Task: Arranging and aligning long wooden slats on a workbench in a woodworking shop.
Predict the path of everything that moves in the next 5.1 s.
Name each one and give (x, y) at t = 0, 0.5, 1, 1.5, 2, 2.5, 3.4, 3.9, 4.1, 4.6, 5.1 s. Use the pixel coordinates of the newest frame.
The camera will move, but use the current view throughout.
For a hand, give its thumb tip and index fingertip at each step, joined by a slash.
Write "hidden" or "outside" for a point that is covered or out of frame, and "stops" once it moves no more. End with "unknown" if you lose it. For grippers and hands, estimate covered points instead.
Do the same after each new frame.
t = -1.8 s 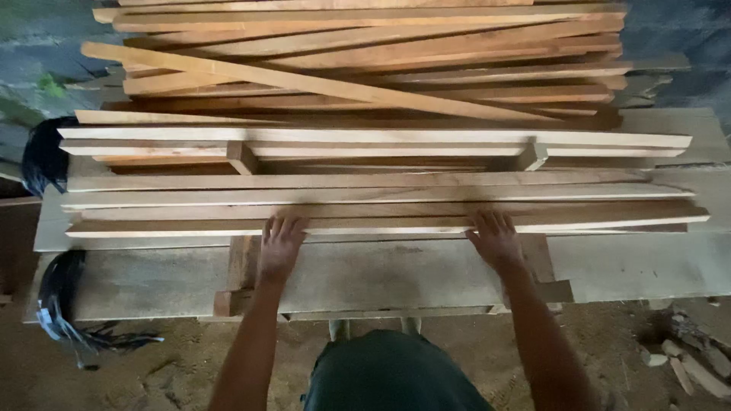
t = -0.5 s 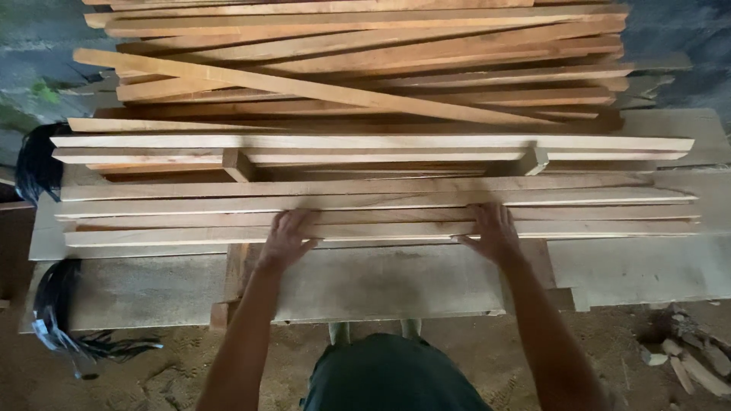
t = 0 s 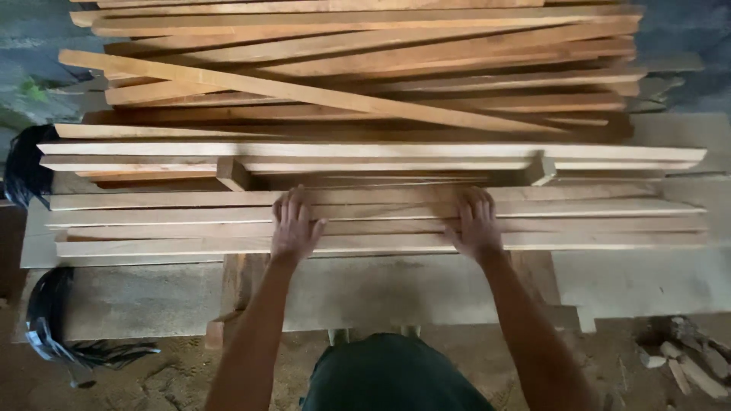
pale wooden slat with reddish knot: (375, 151) (375, 151) (375, 151) (375, 151) (375, 151) (375, 151) (366, 151) (365, 148) (357, 134) (364, 151) (376, 150)
left hand: (329, 219)/(308, 207) (330, 230)/(318, 193) (364, 227)/(350, 189) (365, 220)/(370, 195) (303, 226)/(297, 191) (307, 236)/(295, 189) (291, 173)/(279, 162) (282, 146)/(277, 147) (279, 140)/(276, 136) (305, 184)/(292, 165) (284, 168)/(281, 155)
right hand: (441, 226)/(456, 196) (434, 232)/(446, 192) (390, 228)/(409, 186) (390, 221)/(386, 193) (442, 222)/(444, 184) (442, 242)/(445, 192) (444, 173)/(457, 162) (457, 150)/(461, 143) (452, 135)/(459, 132) (448, 176)/(455, 161) (460, 155)/(463, 151)

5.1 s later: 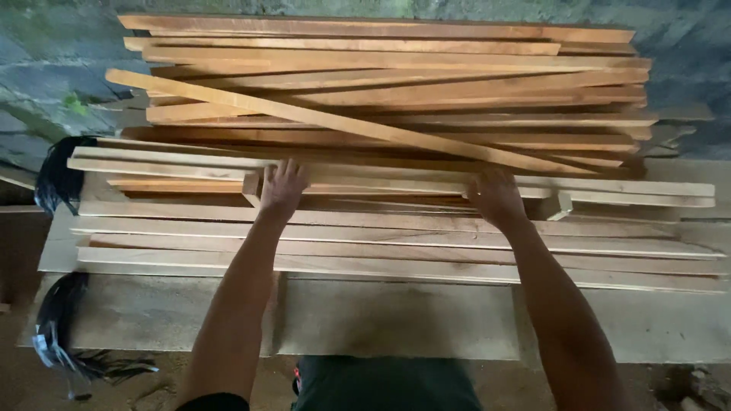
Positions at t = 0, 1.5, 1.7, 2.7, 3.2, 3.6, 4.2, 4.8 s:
pale wooden slat with reddish knot: (391, 174) (393, 242) (396, 247) (390, 239) (391, 237) (388, 236) (382, 238) (386, 247)
stack of pale wooden slats: (391, 235) (391, 235) (391, 235) (391, 235) (391, 235) (388, 227) (378, 224) (371, 225)
left hand: (301, 184)/(300, 172) (310, 248)/(304, 233) (319, 256)/(307, 236) (296, 246)/(298, 232) (300, 242)/(300, 229) (326, 238)/(322, 205) (356, 232)/(355, 198) (301, 223)/(299, 202)
right hand: (471, 183)/(473, 180) (473, 253)/(487, 243) (469, 261)/(486, 247) (479, 247)/(484, 235) (476, 247)/(483, 235) (452, 236)/(459, 212) (402, 237)/(409, 203) (441, 211)/(451, 224)

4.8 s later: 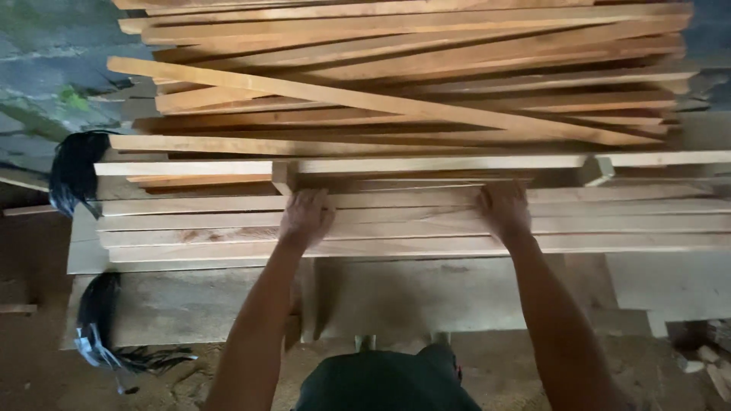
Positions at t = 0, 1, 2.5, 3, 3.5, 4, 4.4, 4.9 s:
long pale wooden slat: (417, 163) (417, 163) (419, 164) (435, 150) (437, 183) (423, 222) (433, 244) (435, 247)
stack of pale wooden slats: (411, 211) (418, 214) (434, 215) stops
left hand: (328, 213)/(325, 191) (335, 199)/(324, 201) (319, 173)/(318, 156) (330, 154)/(322, 138) (342, 198)/(329, 177) (337, 224)/(332, 209) (351, 255)/(334, 239) (353, 259)/(344, 241)
right hand: (475, 191)/(485, 203) (476, 202)/(476, 200) (505, 165)/(513, 152) (547, 152)/(554, 143) (537, 192)/(554, 171) (527, 227)/(540, 215) (515, 253)/(531, 238) (513, 254)/(532, 250)

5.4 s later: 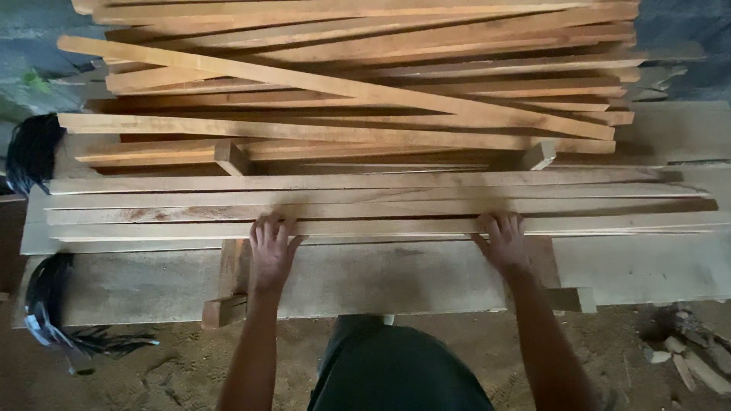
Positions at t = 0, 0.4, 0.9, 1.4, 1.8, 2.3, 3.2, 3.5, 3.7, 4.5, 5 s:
left hand: (307, 237)/(292, 219) (312, 246)/(276, 228) (304, 235)/(286, 209) (324, 232)/(321, 181) (323, 237)/(324, 186) (318, 239)/(317, 187) (366, 236)/(365, 183) (360, 243)/(363, 188) (360, 237)/(361, 183) (356, 229)/(354, 186) (388, 238)/(397, 190)
right hand: (470, 236)/(481, 217) (478, 239)/(489, 222) (472, 229)/(491, 201) (448, 231)/(456, 180) (461, 237)/(455, 180) (476, 235)/(461, 185) (438, 239)/(436, 184) (437, 243)/(434, 186) (442, 233)/(436, 181) (439, 235)/(449, 177) (435, 232)/(442, 175)

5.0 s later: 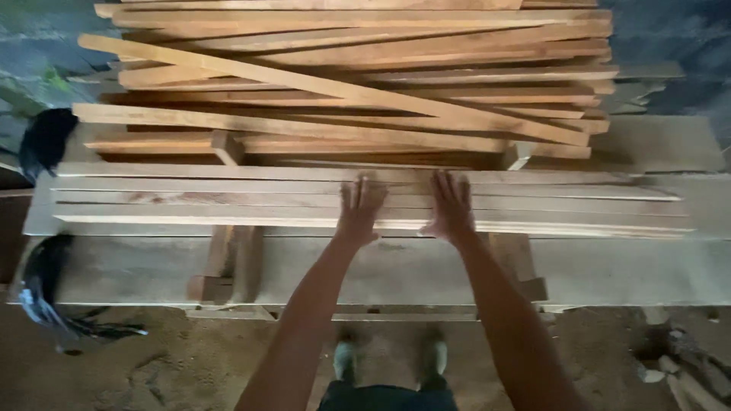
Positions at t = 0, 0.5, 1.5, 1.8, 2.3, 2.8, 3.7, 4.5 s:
left hand: (377, 236)/(386, 188) (402, 231)/(417, 181) (412, 229)/(419, 176) (463, 235)/(470, 181) (468, 236)/(471, 182) (465, 237)/(465, 183) (465, 231)/(468, 178) (434, 227)/(440, 169)
right hand: (422, 231)/(430, 175) (467, 239)/(447, 178) (528, 235)/(530, 183) (523, 238)/(534, 182) (524, 236)/(539, 183) (564, 240)/(589, 181) (520, 229)/(543, 170) (489, 231)/(500, 174)

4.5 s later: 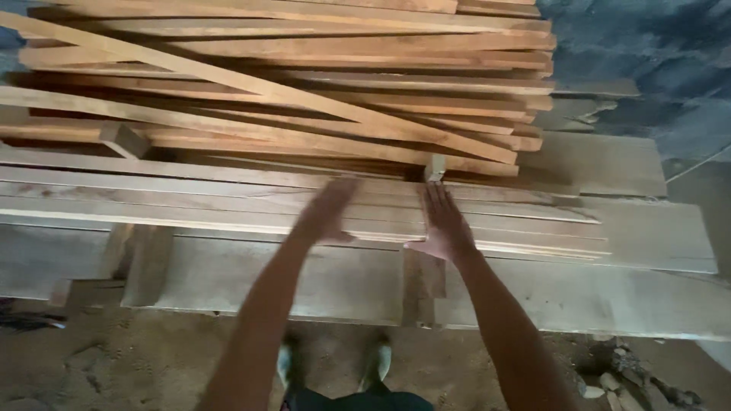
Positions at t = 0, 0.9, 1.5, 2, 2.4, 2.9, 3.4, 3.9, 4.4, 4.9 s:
pale wooden slat with reddish knot: (268, 199) (268, 199) (271, 214) (275, 215) (280, 214) (284, 214) (284, 214) (274, 214) (271, 213) (264, 215)
long pale wooden slat: (268, 216) (268, 216) (274, 230) (278, 231) (282, 230) (287, 230) (287, 230) (278, 229) (275, 228) (268, 229)
stack of pale wooden slats: (268, 186) (268, 186) (271, 199) (274, 200) (278, 201) (282, 200) (282, 200) (272, 200) (268, 198) (261, 200)
left hand: (354, 241)/(360, 180) (287, 236)/(280, 177) (240, 244)/(237, 182) (245, 244)/(241, 183) (247, 244)/(238, 183) (250, 242)/(241, 183) (203, 242)/(205, 187) (138, 238)/(121, 179) (135, 236)/(121, 176) (148, 226)/(132, 179)
right hand: (412, 248)/(422, 188) (334, 240)/(346, 184) (335, 248)/(338, 189) (331, 247)/(333, 187) (334, 247)/(339, 188) (300, 246)/(306, 189) (281, 247)/(277, 186) (235, 244)/(231, 187) (236, 241)/(239, 183) (230, 244)/(236, 185)

